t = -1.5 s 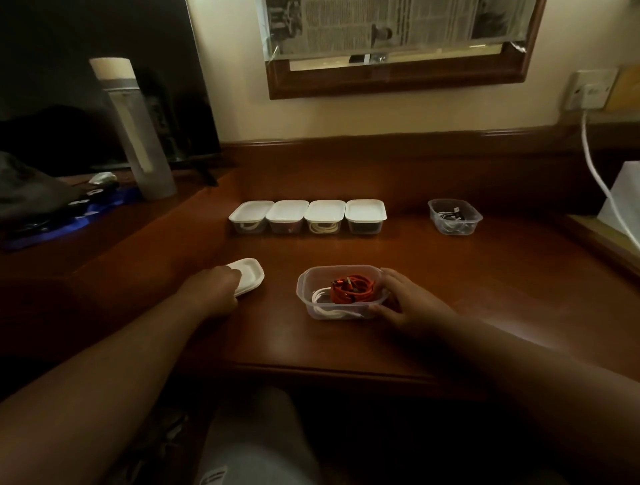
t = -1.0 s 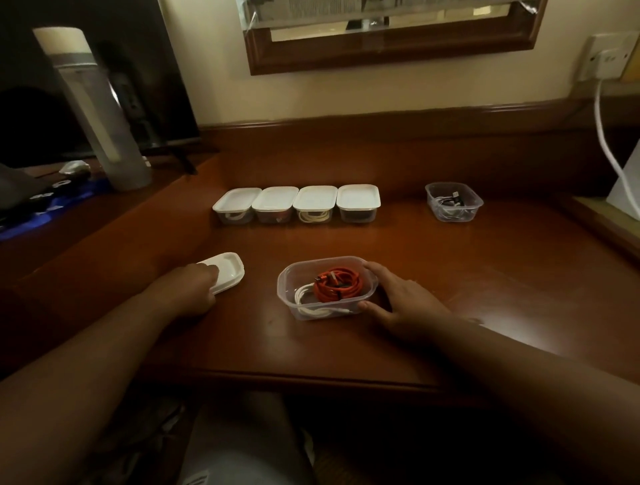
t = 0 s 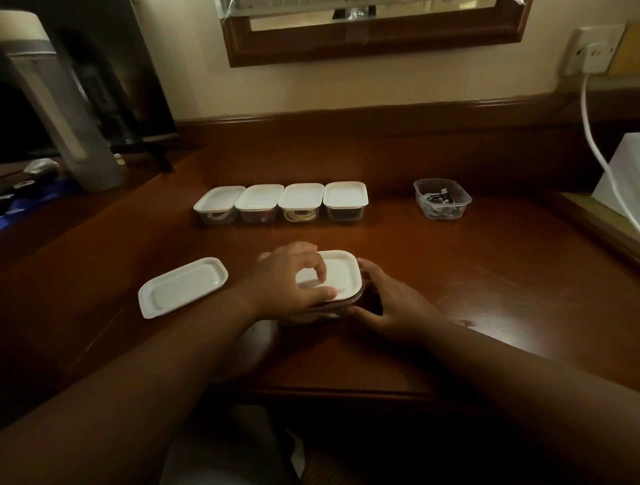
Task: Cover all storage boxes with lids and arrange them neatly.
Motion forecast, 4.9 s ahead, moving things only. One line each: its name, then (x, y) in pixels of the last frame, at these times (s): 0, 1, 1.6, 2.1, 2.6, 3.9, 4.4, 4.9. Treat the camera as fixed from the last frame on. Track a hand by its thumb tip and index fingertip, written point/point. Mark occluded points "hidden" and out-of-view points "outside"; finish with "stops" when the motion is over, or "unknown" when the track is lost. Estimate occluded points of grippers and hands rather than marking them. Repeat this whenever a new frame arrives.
clear box with red and white cables: (330, 308) (340, 316) (349, 298) (392, 275) (400, 219) (389, 210) stops
white plastic lid: (322, 277) (325, 288) (335, 270) (395, 241) (397, 196) (389, 193) stops
clear box with black and white cables: (442, 199) (442, 199) (442, 199) (442, 199) (445, 195) (347, 278) (317, 296) (334, 300)
white plastic lid: (183, 287) (183, 287) (183, 287) (183, 287) (183, 287) (193, 276) (244, 272) (323, 267)
left hand: (335, 291)/(324, 278) (349, 320)/(330, 254) (352, 282)/(337, 266) (386, 272)/(407, 236) (400, 216)/(396, 193) (204, 300)/(202, 285) (233, 289)/(231, 285) (314, 299)/(319, 290)
right hand: (341, 311)/(352, 256) (321, 262)/(326, 257) (334, 253)/(344, 236) (434, 216)/(446, 200) (430, 226)/(435, 201) (344, 324)/(336, 293) (330, 328)/(350, 262) (343, 309)/(360, 248)

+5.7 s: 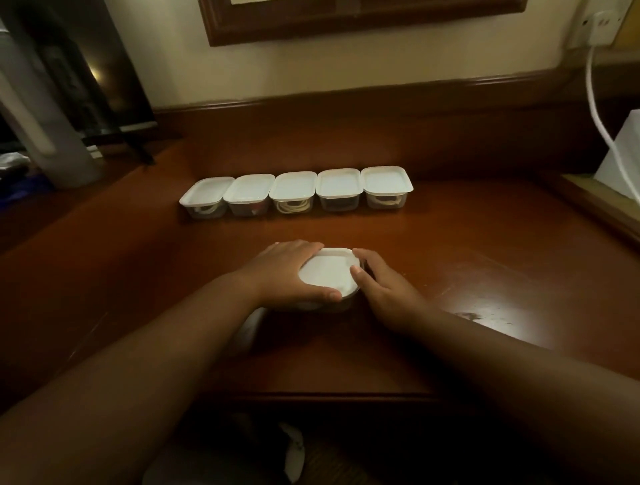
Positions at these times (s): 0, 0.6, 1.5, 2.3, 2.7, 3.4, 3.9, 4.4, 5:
clear box with black and white cables: (330, 303) (330, 302) (330, 300) (261, 207) (222, 182) (221, 181) (201, 191) stops
white plastic lid: (322, 272) (323, 275) (321, 270) (251, 205) (210, 176) (204, 173) (199, 175) stops
white-lidded box with dark contents: (339, 189) (339, 189) (339, 189) (339, 189) (339, 189) (337, 182) (285, 169) (244, 176) (245, 177)
left hand: (340, 294)/(326, 246) (344, 302)/(326, 244) (335, 290)/(331, 259) (257, 220)/(247, 195) (224, 190)/(213, 170) (233, 193)/(217, 170) (251, 229)/(225, 218) stops
right hand: (346, 264)/(348, 250) (320, 256)/(334, 245) (332, 247)/(340, 226) (323, 201)/(327, 194) (337, 207)/(340, 185) (331, 199)/(333, 176) (279, 188)/(282, 170) (237, 196)/(241, 177) (341, 196)/(353, 171)

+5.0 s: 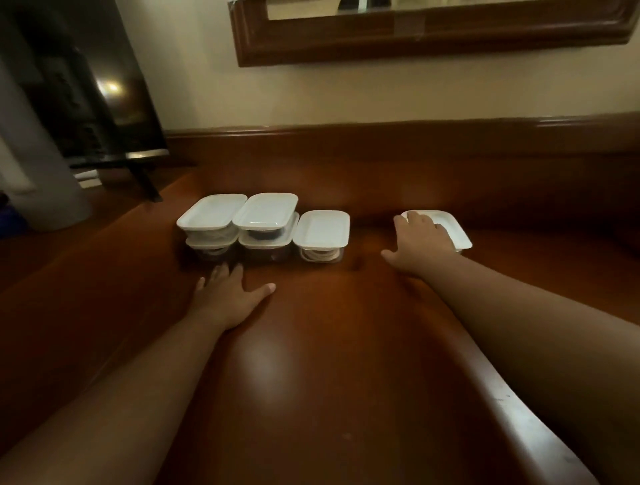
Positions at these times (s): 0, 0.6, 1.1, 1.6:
clear box with red and white cables: (445, 250) (413, 242) (342, 226) (313, 232)
white plastic lid: (440, 227) (429, 222) (344, 206) (321, 209)
right hand: (381, 249)/(396, 218) (422, 248)/(420, 227) (332, 231)/(331, 212) (308, 237)/(303, 218)

